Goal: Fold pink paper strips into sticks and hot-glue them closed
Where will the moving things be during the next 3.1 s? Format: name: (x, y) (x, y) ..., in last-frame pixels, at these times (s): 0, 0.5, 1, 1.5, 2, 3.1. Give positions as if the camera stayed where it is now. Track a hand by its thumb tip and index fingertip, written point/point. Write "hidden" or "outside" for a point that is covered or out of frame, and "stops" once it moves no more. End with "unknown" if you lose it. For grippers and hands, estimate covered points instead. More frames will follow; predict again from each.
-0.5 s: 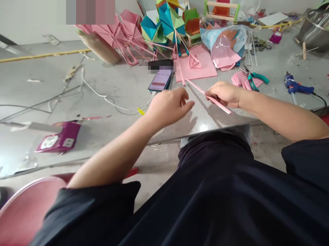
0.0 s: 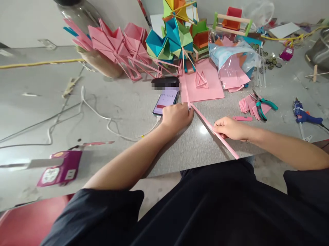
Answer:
long pink folded paper stick: (214, 131) (215, 128) (192, 93) (190, 93) stops
left hand: (190, 110)/(183, 112) (186, 109)/(184, 114) (188, 116)/(186, 123) (169, 108)/(166, 101) (165, 109)/(158, 97) (174, 110)/(169, 101)
right hand: (210, 129)/(218, 136) (211, 130)/(220, 136) (196, 122)/(197, 112) (200, 121)/(200, 122) (197, 114)/(197, 120) (196, 121)/(194, 123)

